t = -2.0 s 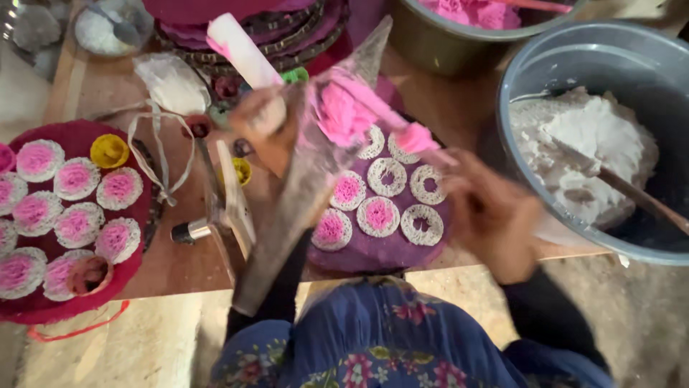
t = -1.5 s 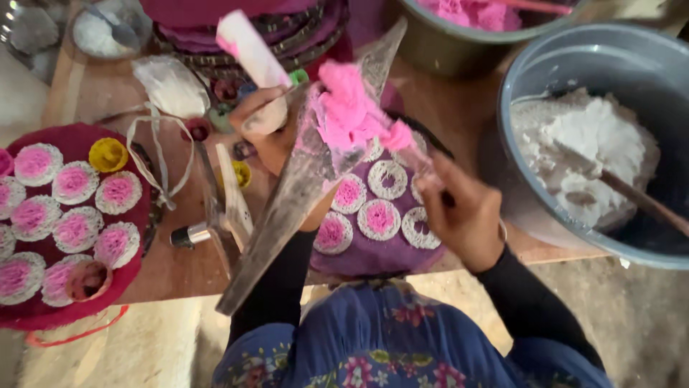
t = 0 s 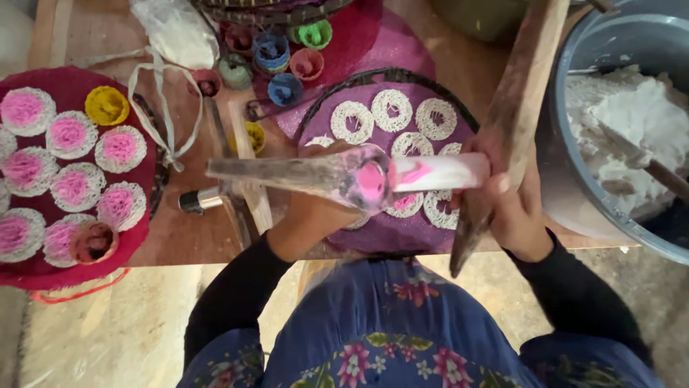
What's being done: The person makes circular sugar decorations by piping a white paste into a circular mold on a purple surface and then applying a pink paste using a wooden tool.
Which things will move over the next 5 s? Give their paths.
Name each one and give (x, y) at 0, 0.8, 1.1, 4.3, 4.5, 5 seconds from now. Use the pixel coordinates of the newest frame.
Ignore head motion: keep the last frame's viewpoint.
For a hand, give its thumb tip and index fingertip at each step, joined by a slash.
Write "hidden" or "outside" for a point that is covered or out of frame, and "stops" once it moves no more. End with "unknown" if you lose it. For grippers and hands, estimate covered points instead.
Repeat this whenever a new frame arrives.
wooden press handle with red can barrel: (339, 178) (349, 138) (340, 143) (413, 87) (443, 128) (431, 144)
wooden press handle with white plunger: (508, 135) (432, 119) (409, 113) (463, 87) (494, 123) (461, 130)
left hand: (387, 190)/(371, 158) (368, 173)/(364, 138) (214, 59)/(292, 40) unknown
right hand: (502, 177)/(483, 132) (486, 181)/(434, 180) (480, 151)/(431, 167) (512, 107)/(473, 122) (545, 140)/(503, 159) (499, 156)/(477, 183)

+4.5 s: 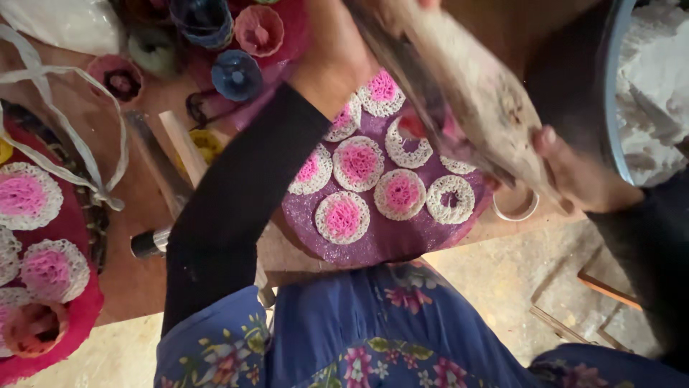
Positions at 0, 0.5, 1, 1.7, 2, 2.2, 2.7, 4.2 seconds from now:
wooden press handle with red can barrel: (431, 102) (416, 123) (445, 131) (438, 162) (449, 148) (548, 141) (513, 99) (496, 120)
wooden press handle with white plunger: (490, 97) (451, 107) (509, 137) (484, 166) (502, 158) (621, 163) (574, 109) (560, 109)
round tray with purple liner and decorations: (371, 156) (371, 156) (371, 156) (371, 156) (371, 156) (371, 156) (359, 130) (328, 115)
right hand: (550, 125)/(497, 137) (493, 135)/(466, 161) (563, 176)/(507, 184) (520, 189)/(506, 207) (539, 194)/(493, 193) (592, 193)/(524, 173) (583, 168)/(484, 152) (556, 193)/(499, 159)

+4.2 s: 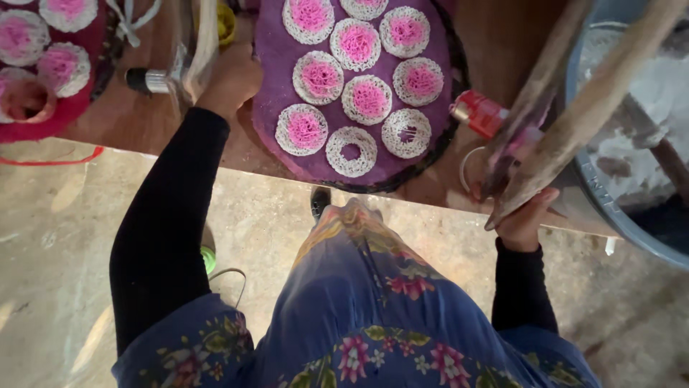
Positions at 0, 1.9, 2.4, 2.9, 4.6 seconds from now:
wooden press handle with red can barrel: (522, 113) (411, 116) (410, 110) (425, 109) (411, 144)
wooden press handle with white plunger: (587, 113) (448, 106) (446, 98) (467, 113) (506, 110)
left hand: (255, 57)/(253, 52) outside/(371, 29) unknown
right hand: (563, 193)/(513, 155) (489, 137)/(475, 164) (474, 124)/(468, 162) (493, 140)/(478, 170) (529, 27)/(538, 19)

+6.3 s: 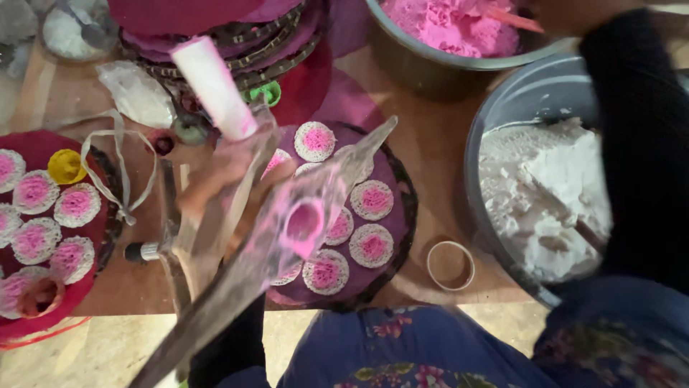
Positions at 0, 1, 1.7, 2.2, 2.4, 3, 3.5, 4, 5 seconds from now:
wooden press handle with red can barrel: (291, 232) (297, 230) (262, 220) (275, 229) (307, 252) (231, 201) (102, 261) (259, 233) hidden
wooden press handle with white plunger: (239, 145) (241, 146) (207, 165) (219, 170) (231, 171) (171, 138) (263, 245) (427, 224) (360, 170)
thin spatula for pink paste: (517, 22) (369, 233) (349, 244) (363, 268) (390, 246) (492, 137) (503, 95) stops
left hand: (334, 194)/(293, 178) (316, 156)/(281, 152) (292, 161)/(254, 150) (280, 168)/(223, 157) (318, 178)/(271, 180) (274, 156)/(236, 142) (233, 193)/(220, 153) (308, 236)/(301, 222) (261, 249)/(227, 232)
right hand: (527, 10)/(525, 4) (431, 271)/(405, 234) (386, 285)/(379, 253) (395, 298)/(388, 273) (428, 278)/(413, 250) (538, 168)/(530, 163) (422, 110)/(435, 92) (426, 276)/(416, 213) (377, 232)/(382, 191)

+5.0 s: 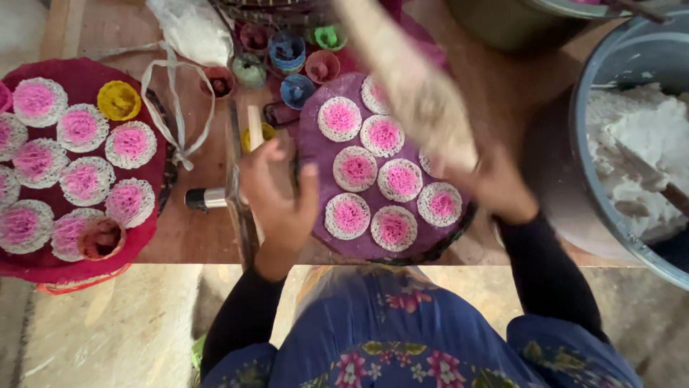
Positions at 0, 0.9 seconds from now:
wooden press handle with white plunger: (425, 102) (443, 55)
left hand: (322, 174)/(289, 151) (325, 215)/(295, 194)
right hand: (437, 171)/(445, 128) (460, 95)/(500, 47)

